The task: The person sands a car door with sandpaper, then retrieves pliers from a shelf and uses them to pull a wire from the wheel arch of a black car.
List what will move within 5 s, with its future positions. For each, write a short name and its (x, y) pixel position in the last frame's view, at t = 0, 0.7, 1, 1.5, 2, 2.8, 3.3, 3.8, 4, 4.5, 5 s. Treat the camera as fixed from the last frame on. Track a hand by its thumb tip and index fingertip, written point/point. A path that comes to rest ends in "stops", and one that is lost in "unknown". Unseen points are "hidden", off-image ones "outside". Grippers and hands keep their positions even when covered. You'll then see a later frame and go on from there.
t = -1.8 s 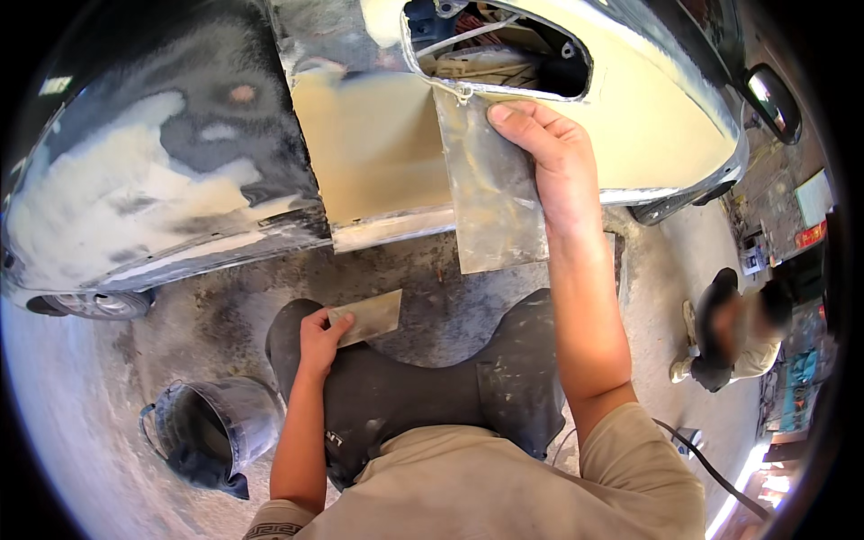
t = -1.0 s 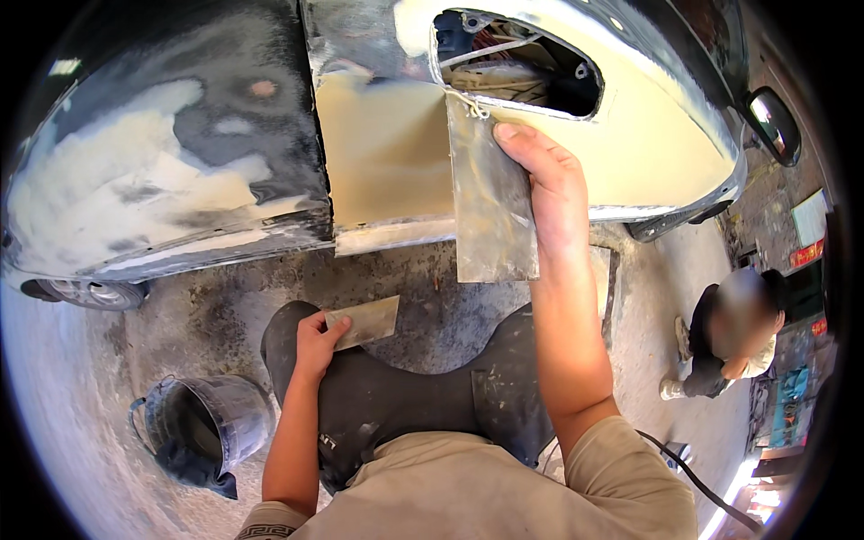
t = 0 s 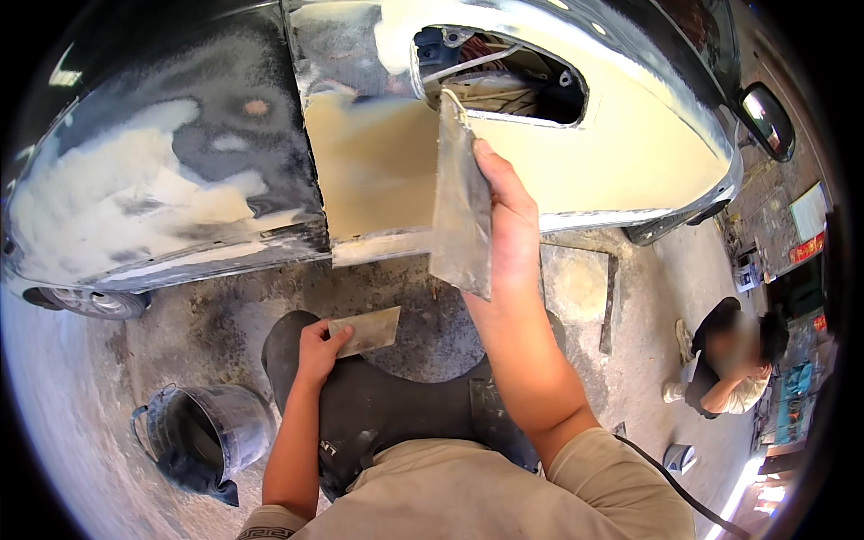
large metal putty scraper: (462, 202) (591, 316) (476, 334) (543, 295) (566, 358) (506, 395) (517, 395) (529, 379) (524, 386) (503, 397) (525, 381)
small metal putty scraper: (366, 331) (360, 316) (368, 324) (364, 331) (349, 337) (468, 323) (475, 357) (497, 331) (482, 349) (461, 363) (487, 341)
left hand: (350, 329)/(350, 329) (346, 321)/(346, 321) (349, 320)/(349, 318) (343, 311)/(346, 313) (330, 305)/(335, 320) (447, 336)/(442, 324) (457, 346)/(455, 348) (438, 352)/(437, 361) (417, 335)/(419, 359) (441, 356)/(440, 360) (421, 351)/(422, 363)
right hand: (488, 149)/(455, 140) (598, 285)/(589, 278) (482, 306)/(486, 306) (547, 298)/(550, 292) (573, 376)/(569, 367) (503, 355)/(492, 356) (503, 360)/(497, 374) (525, 338)/(516, 349) (508, 350)/(507, 364) (487, 360)/(488, 375) (516, 344)/(508, 356)

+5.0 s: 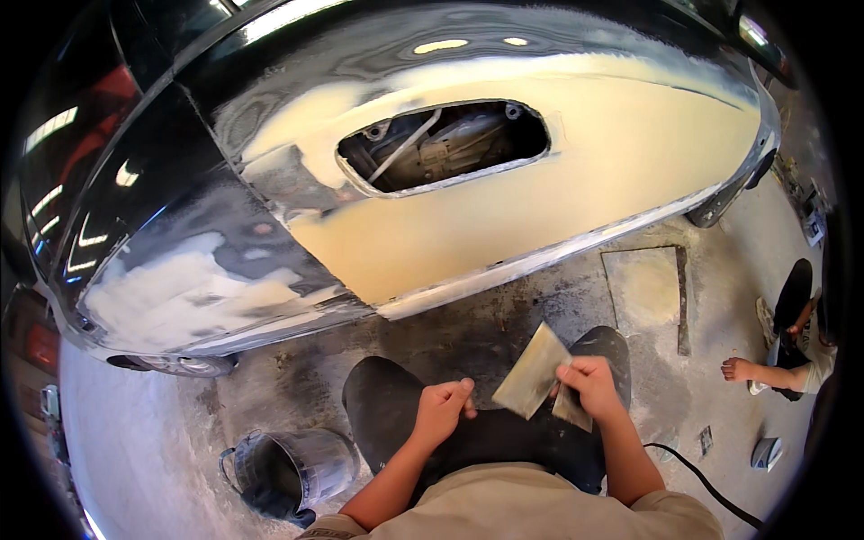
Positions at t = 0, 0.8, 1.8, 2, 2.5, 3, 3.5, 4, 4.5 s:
large metal putty scraper: (572, 406) (569, 400) (580, 407) (569, 427) (575, 417) (543, 361) (575, 387) (550, 394) (551, 390)
small metal putty scraper: (532, 371) (529, 366) (544, 370) (533, 399) (542, 387) (550, 400) (505, 385) (578, 378) (575, 375)
left hand: (471, 387)/(475, 397) (463, 389)/(468, 403) (445, 380)/(448, 407) (446, 367)/(449, 406) (499, 393)/(496, 390) (491, 388)/(502, 392) (458, 381)/(476, 365) (524, 418)/(524, 375) (510, 401)/(522, 368)
right hand: (560, 371)/(555, 383) (554, 367)/(553, 379) (543, 371)/(549, 382) (525, 394)/(529, 402) (548, 383)/(549, 392) (549, 379)/(548, 376) (565, 346)/(557, 338) (551, 352)/(563, 334) (544, 356)/(559, 338)

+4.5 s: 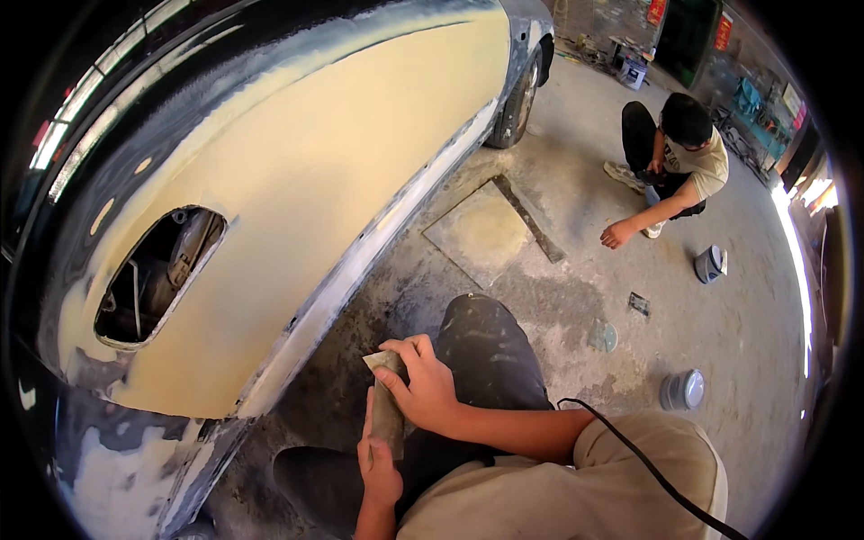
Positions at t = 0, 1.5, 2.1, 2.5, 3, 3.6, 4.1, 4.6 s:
large metal putty scraper: (389, 405) (376, 437) (408, 399) (510, 257) (489, 254) (496, 223) hidden hidden
small metal putty scraper: (381, 389) (358, 420) (385, 381) (520, 233) (495, 238) (502, 215) hidden hidden
left hand: (369, 432)/(373, 392) (399, 445)/(393, 449) (299, 439)/(306, 435) (317, 462)/(322, 473) (279, 529)/(271, 535) (316, 448)/(338, 461) (724, 510)/(697, 444) unknown
right hand: (382, 372)/(388, 347) (382, 412)/(360, 383) (418, 372)/(409, 337) (526, 225)/(537, 220) (505, 231)/(513, 233) (448, 511)/(428, 475) unknown

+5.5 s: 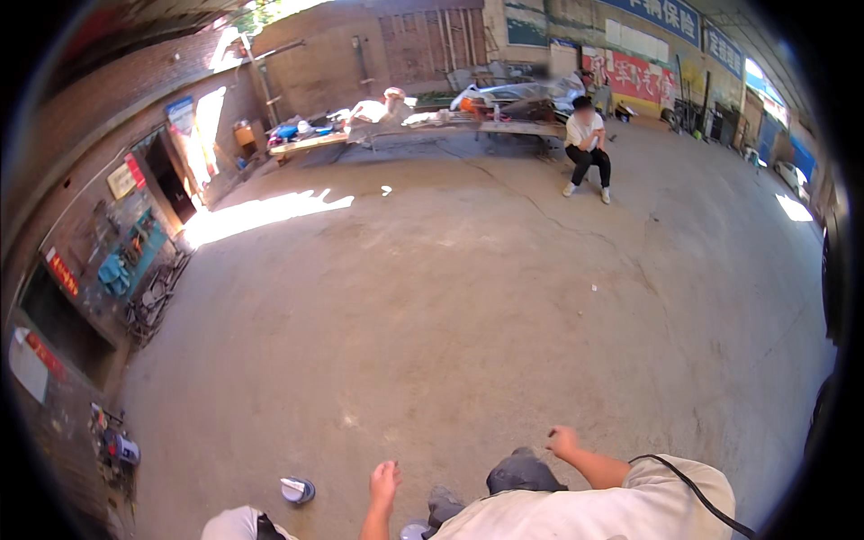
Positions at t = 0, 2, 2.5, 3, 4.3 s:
left hand: (391, 463)/(395, 462) (587, 225)/(586, 229) (617, 185)/(617, 187) (638, 173)/(637, 174) (673, 157)/(671, 158)
right hand: (545, 448)/(552, 437) (689, 244)/(691, 251) (690, 240)/(691, 242) (697, 206)/(700, 210) (715, 159)/(715, 162)

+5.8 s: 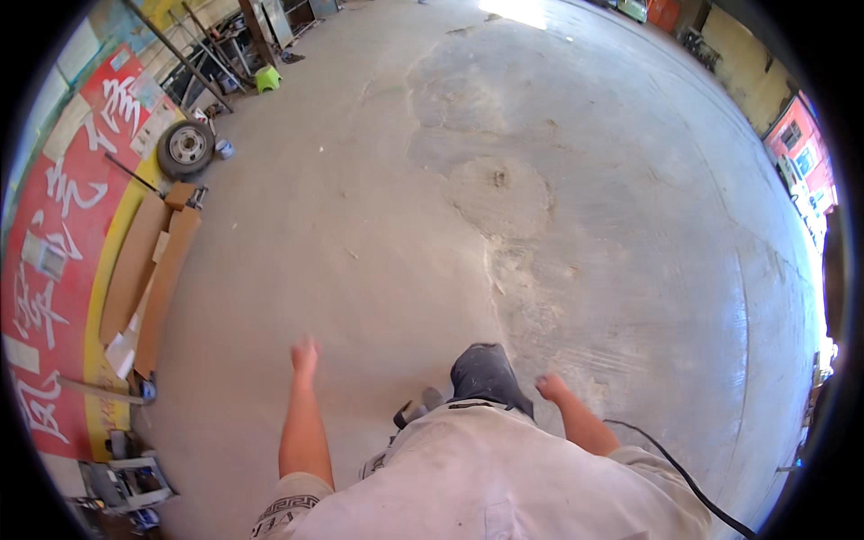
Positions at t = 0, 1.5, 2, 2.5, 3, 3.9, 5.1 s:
left hand: (310, 339)/(315, 347) (272, 78)/(271, 84) (290, 67)/(286, 73) (274, 19)/(274, 22) (290, 33)/(288, 36) (279, 7)/(280, 8) (255, 11)/(256, 13)
right hand: (534, 387)/(533, 382) (383, 72)/(385, 76) (350, 15)/(355, 18) (357, 30)/(360, 31) outside outside outside

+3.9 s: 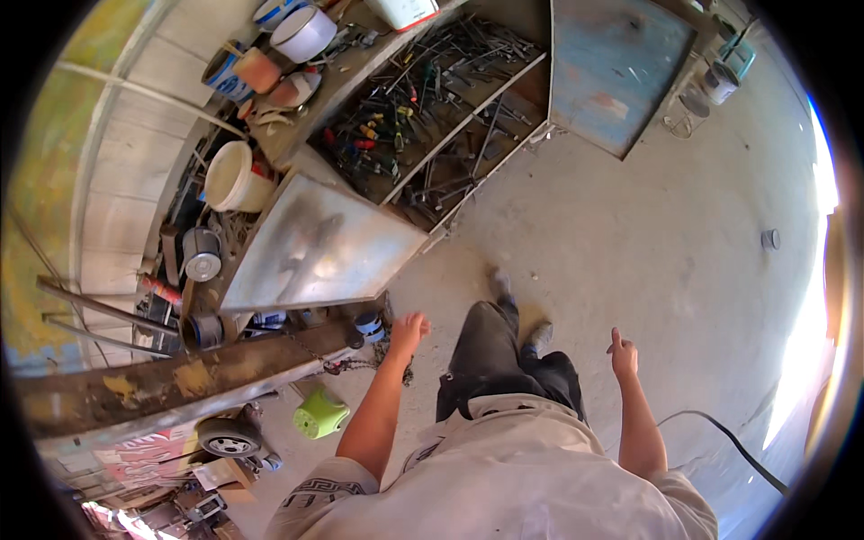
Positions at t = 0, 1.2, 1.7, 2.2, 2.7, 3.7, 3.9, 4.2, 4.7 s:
green and yellow pliers: (344, 136) (377, 113) (351, 147) (348, 489) outside (296, 519) (300, 534) outside outside
left hand: (419, 311)/(424, 318) (364, 122)/(368, 134) (366, 178)/(361, 195) (390, 503)/(414, 508) outside/(410, 539) outside outside outside outside
right hand: (612, 333)/(609, 353) (606, 307)/(606, 311) (648, 299)/(647, 299) (510, 393)/(479, 377) outside (316, 496)/(317, 495) (319, 514)/(319, 513) (299, 525)/(300, 525) outside

